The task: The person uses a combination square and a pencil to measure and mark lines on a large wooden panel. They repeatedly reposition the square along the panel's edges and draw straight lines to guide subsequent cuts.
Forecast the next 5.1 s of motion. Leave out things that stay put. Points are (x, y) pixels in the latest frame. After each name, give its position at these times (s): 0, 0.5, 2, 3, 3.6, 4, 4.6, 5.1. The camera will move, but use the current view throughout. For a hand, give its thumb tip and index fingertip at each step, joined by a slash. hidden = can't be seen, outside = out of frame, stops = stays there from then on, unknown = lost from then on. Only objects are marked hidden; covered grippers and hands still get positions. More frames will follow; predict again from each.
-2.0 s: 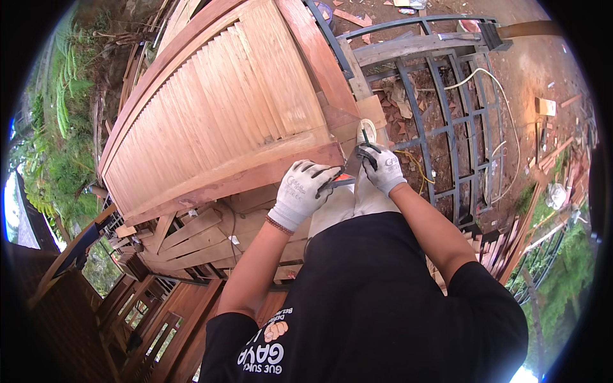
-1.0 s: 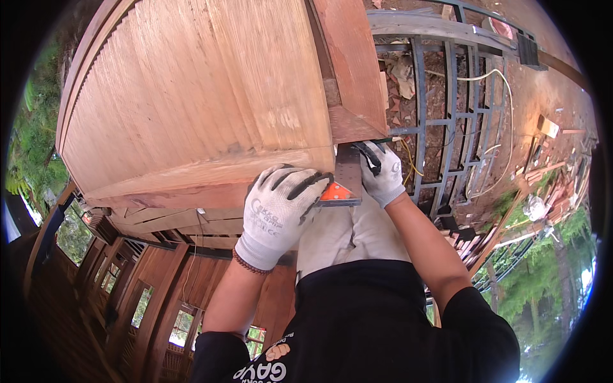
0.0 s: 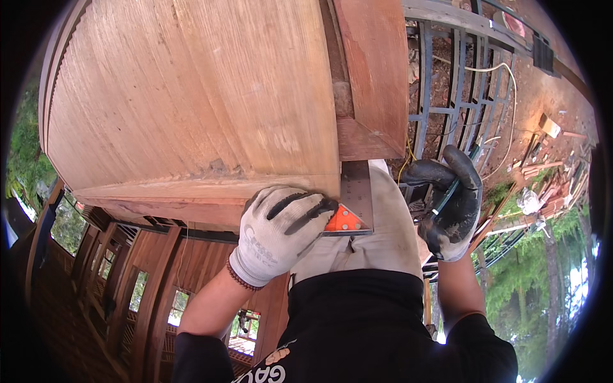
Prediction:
steel try square with orange handle: (353, 206) (355, 211) (353, 219) (353, 214) (353, 210) (356, 222) (347, 236) (351, 231)
dark green pencil: (452, 190) (459, 195) (373, 166) (361, 153) (405, 135) (377, 157) (363, 196) (369, 175)
left hand: (309, 234)/(326, 212) (308, 243)/(324, 220) (309, 243)/(323, 223) (306, 239)/(326, 218) (306, 239)/(327, 219) stops
right hand: (417, 221)/(449, 146) (441, 186)/(423, 152) (362, 179)/(359, 161) (358, 167)/(350, 163) (388, 153)/(381, 146) (365, 188)/(353, 170) (359, 207)/(341, 187) (359, 189)/(347, 165)

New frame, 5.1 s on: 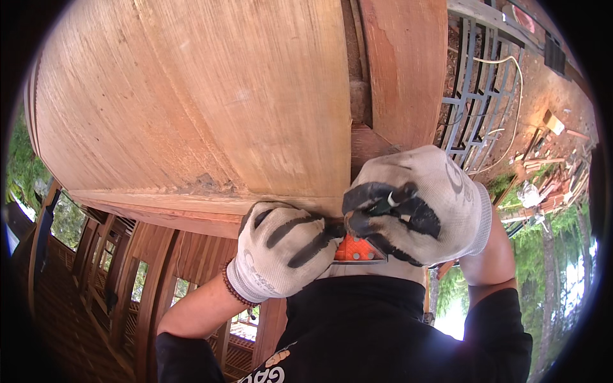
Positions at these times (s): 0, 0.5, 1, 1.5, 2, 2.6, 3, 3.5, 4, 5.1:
steel try square with orange handle: (358, 249) (359, 223) (357, 202) (341, 201) (336, 252) (494, 217) (501, 179) (541, 125) hidden hidden
dark green pencil: (385, 204) (569, 83) hidden hidden (434, 180) hidden hidden hidden hidden hidden
left hand: (315, 260)/(332, 242) (314, 251)/(329, 239) (322, 230)/(344, 208) (321, 217)/(331, 193) (262, 261)/(271, 248) (257, 172)/(286, 170) (257, 157)/(287, 136) (260, 130)/(281, 119) (259, 68)/(282, 79) unknown
right hand: (373, 218)/(360, 192) (560, 78)/(553, 47) unknown

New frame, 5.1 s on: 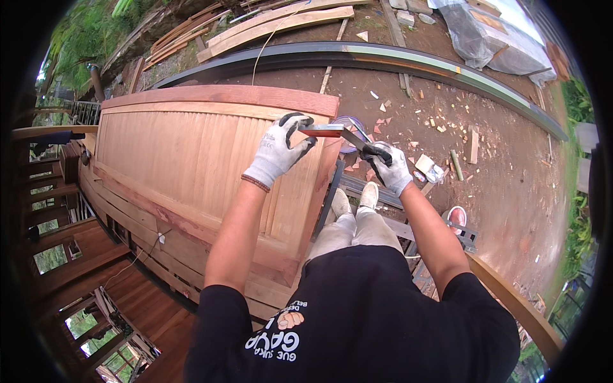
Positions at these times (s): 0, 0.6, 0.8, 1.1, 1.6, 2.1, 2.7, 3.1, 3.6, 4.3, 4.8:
steel try square with orange handle: (343, 133) (347, 118) (351, 119) (353, 115) (351, 116) (350, 115) (347, 112) (348, 110) (348, 109) (344, 113) (342, 113)
left hand: (314, 143)/(310, 120) (321, 110)/(326, 98) (321, 113)/(325, 100) (319, 110)/(323, 100) (315, 111)/(319, 100) (321, 109)/(324, 101) (321, 111)/(323, 104) (322, 108)/(324, 101) (321, 108)/(322, 99) (326, 107)/(322, 89) (325, 109)/(322, 98)
right hand: (372, 159)/(364, 150) (353, 135)/(352, 130) (356, 135)/(355, 132) (355, 132)/(354, 130) (353, 134)/(353, 131) (351, 130)/(349, 124) (350, 127)/(350, 120) (351, 125)/(349, 118) (351, 124)/(352, 118) (337, 161)/(338, 145) (340, 157)/(329, 141)

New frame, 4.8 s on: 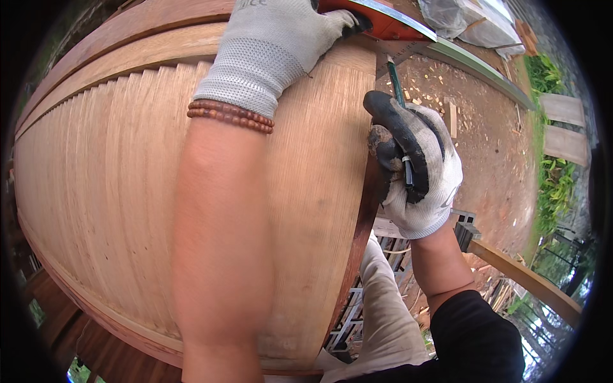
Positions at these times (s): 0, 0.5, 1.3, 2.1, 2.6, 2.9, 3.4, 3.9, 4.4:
steel try square with orange handle: (397, 34) (395, 33) (397, 32) (396, 33) (365, 48) (343, 51) (347, 51) (346, 47) (346, 46)
dark green pencil: (400, 110) (382, 91) (389, 89) (396, 106) (373, 100) (361, 89) (367, 85) stops
left hand: (348, 19)/outside (353, 16)/outside (357, 14)/outside (342, 12)/outside (288, 3)/outside outside outside stops
right hand: (393, 153)/(377, 107) (372, 144)/(354, 93) (382, 144)/(361, 88) (390, 143)/(373, 112) (357, 163)/(361, 124) (353, 146)/(356, 118) (354, 138)/(354, 118) (349, 143)/(354, 119) (353, 147)/(357, 115)

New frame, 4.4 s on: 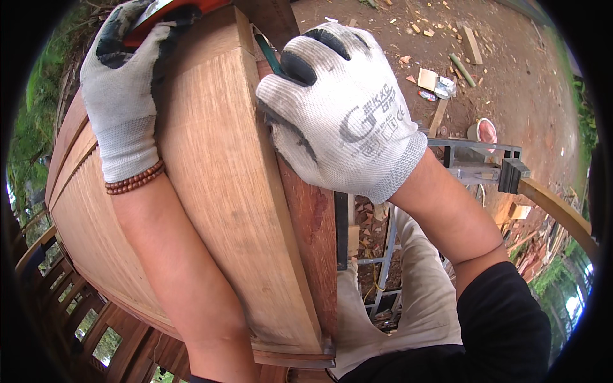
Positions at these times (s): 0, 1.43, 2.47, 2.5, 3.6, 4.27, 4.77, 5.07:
steel try square with orange handle: (264, 13) (269, 17) (257, 7) (258, 8) (487, 186) (455, 167) (510, 179) (420, 204)
dark green pencil: (270, 56) (275, 68) (382, 139) (388, 152) hidden hidden hidden hidden
left hand: (147, 33)/(133, 12) (150, 41)/(136, 20) (170, 43)/(156, 16) (172, 42)/(158, 14) unknown
right hand: (290, 130)/(271, 95) (278, 141)/(273, 112) (385, 211)/(370, 175) (393, 215)/(379, 180) (474, 208)/(467, 207) (468, 209)/(467, 205) (486, 238)/(484, 224) (437, 270)/(440, 237)

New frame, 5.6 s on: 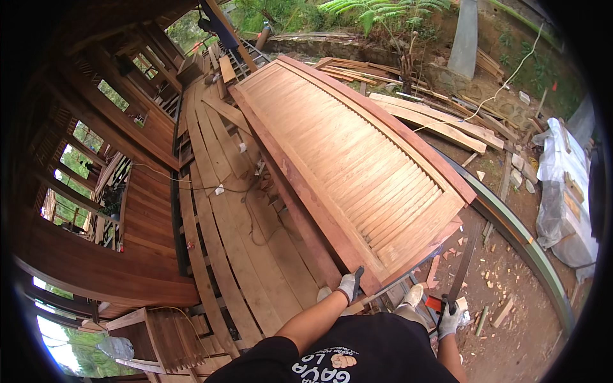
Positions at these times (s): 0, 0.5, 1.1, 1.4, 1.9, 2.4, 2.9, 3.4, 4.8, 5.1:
steel try square with orange handle: (458, 282) (468, 305) (468, 317) (470, 301) (469, 266) (343, 241) (340, 263) (363, 281) (353, 274) (353, 272)
dark green pencil: hidden hidden hidden hidden hidden (364, 267) (321, 309) (328, 307) stops
left hand: (360, 266)/(364, 272) (355, 266)/(358, 269) (329, 270)/(332, 272) (331, 280)/(333, 284) (325, 293)/(328, 295) (343, 261)/(351, 257) (336, 273)/(338, 265) (319, 292)/(349, 284) (307, 287)/(326, 292) (308, 288)/(326, 292)
right hand: (445, 302)/(445, 300) (454, 320)/(450, 323) (453, 331)/(451, 333) (459, 315)/(456, 318) (456, 291)/(457, 287) (360, 292)/(362, 279) (319, 305)/(315, 304) (331, 300)/(328, 296) (314, 307)/(324, 305) (315, 307)/(320, 304)

